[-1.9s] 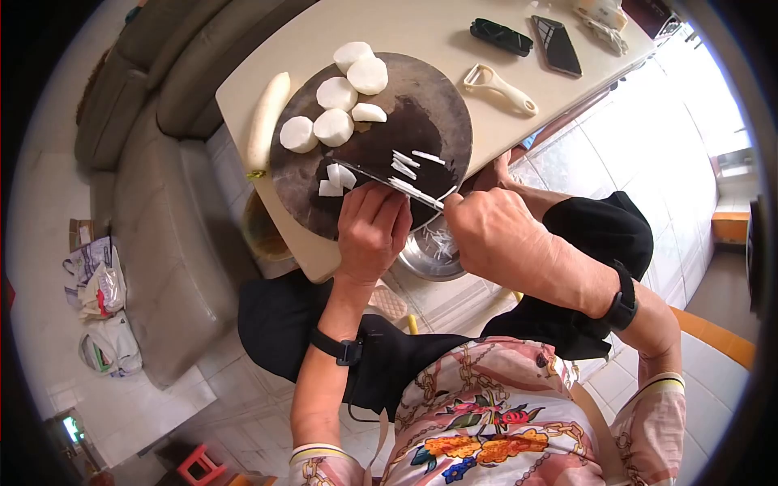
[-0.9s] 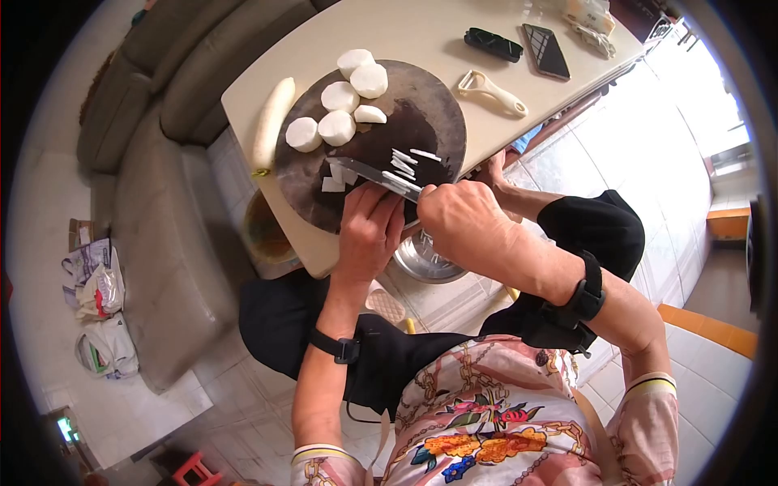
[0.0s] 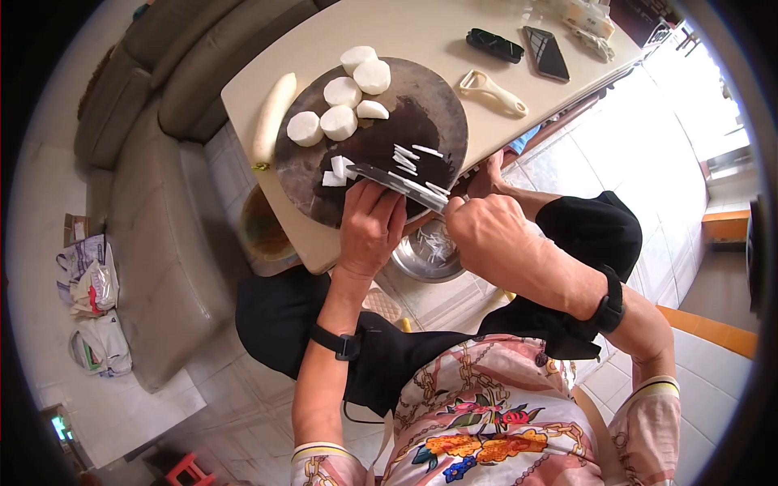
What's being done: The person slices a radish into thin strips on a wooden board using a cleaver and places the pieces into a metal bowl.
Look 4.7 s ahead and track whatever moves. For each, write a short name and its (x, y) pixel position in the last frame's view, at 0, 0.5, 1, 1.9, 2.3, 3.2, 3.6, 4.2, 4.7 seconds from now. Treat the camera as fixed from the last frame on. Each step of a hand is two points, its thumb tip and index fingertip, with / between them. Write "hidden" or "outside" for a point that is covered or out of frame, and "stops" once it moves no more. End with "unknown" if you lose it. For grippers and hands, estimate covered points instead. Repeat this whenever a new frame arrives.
steel cleaver with black handle: (401, 186) (393, 182) (391, 177) (401, 188) (405, 186) (410, 190) (397, 178) (422, 183) (424, 184)
right hand: (468, 237)/(471, 236) (458, 231)/(460, 226) (454, 226)/(454, 219) (470, 235)/(470, 230) (474, 234)/(475, 227) (486, 230)/(487, 226) (461, 225)/(463, 218) (470, 228)/(484, 229) (465, 233)/(482, 237)

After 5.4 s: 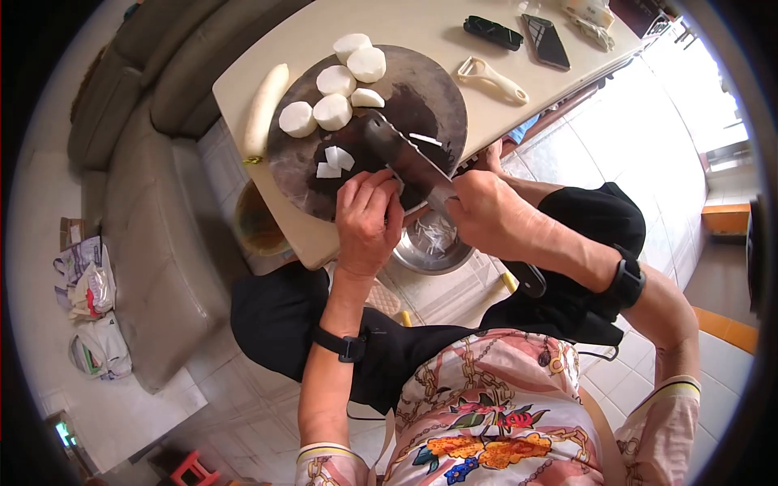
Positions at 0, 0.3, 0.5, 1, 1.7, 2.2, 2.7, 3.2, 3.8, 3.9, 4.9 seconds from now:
steel cleaver with black handle: (410, 160) (415, 164) (417, 172) (394, 153) (405, 192) (386, 183) (400, 195) (397, 196) (390, 195) (397, 199) (382, 190)
left hand: (394, 196)/(396, 183) (393, 196)/(396, 183) (393, 196)/(397, 183) (394, 199)/(395, 186) (398, 202)/(396, 194) (396, 210)/(394, 194) (400, 213)/(395, 198) stops
right hand: (450, 215)/(469, 219) (461, 219)/(479, 223) (461, 228)/(479, 230) (455, 211)/(464, 213) (484, 236)/(481, 225) (453, 228)/(455, 227) (480, 238)/(478, 229) (478, 239)/(475, 232) (466, 238)/(467, 231) (470, 242)/(471, 235) (448, 231)/(448, 220)

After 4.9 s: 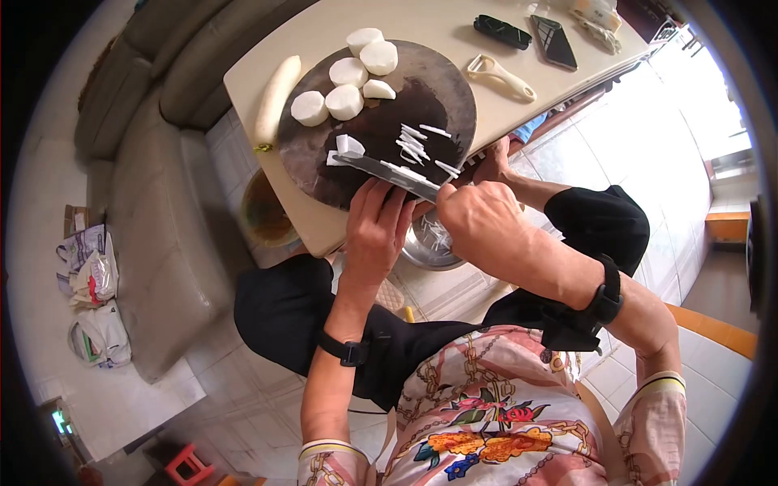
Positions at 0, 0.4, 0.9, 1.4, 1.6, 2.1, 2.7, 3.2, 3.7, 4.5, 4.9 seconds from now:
steel cleaver with black handle: (393, 176) (397, 187) (407, 189) (408, 185) (409, 187) (417, 149) (430, 150) (457, 114) (436, 155) (444, 174) (478, 191)
bunch of thin white radish strips: (413, 146) (413, 146) (413, 146) (413, 146) (413, 146) (413, 146) (413, 146) (413, 146) (418, 162) (423, 185) (439, 228)
left hand: (408, 202)/(403, 189) (408, 204)/(400, 191) (407, 205)/(399, 188) (407, 204)/(401, 186) (406, 204)/(399, 189) (377, 179)/(372, 166) (372, 166)/(392, 147) (374, 167)/(404, 159) (339, 176)/(347, 151) (326, 185)/(351, 152) (356, 207)/(379, 169)
right hand: (456, 219)/(457, 208) (469, 231)/(470, 222) (487, 231)/(484, 220) (492, 223)/(485, 212) (493, 224)/(486, 212) (482, 205)/(488, 204) (469, 190)/(473, 208) (508, 149)/(521, 153) (501, 175)/(508, 167) (518, 197)/(526, 193) (543, 217)/(549, 213)

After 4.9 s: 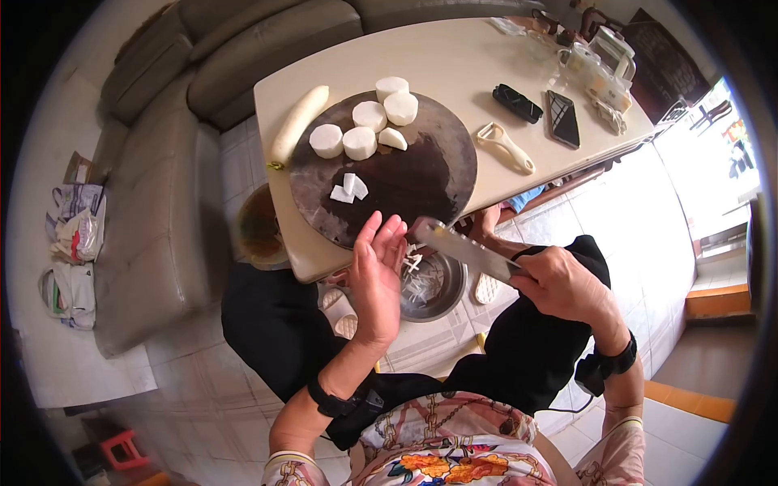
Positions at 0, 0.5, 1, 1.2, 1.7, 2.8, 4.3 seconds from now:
steel cleaver with black handle: (464, 250) (487, 183) (509, 181) (516, 180) (529, 180) (542, 182) (547, 183)
left hand: (352, 242)/(379, 213) (373, 231)/(389, 198) (379, 252)/(397, 218) (395, 243)/(401, 213) (446, 273)/(443, 246) (408, 276)/(399, 263) (420, 276)/(408, 266)
right hand: (520, 282)/(526, 278) (509, 232)/(517, 259) (520, 229)/(525, 253) (525, 229)/(529, 254) (537, 228)/(536, 256) (542, 222)/(540, 249) (546, 222)/(542, 246)

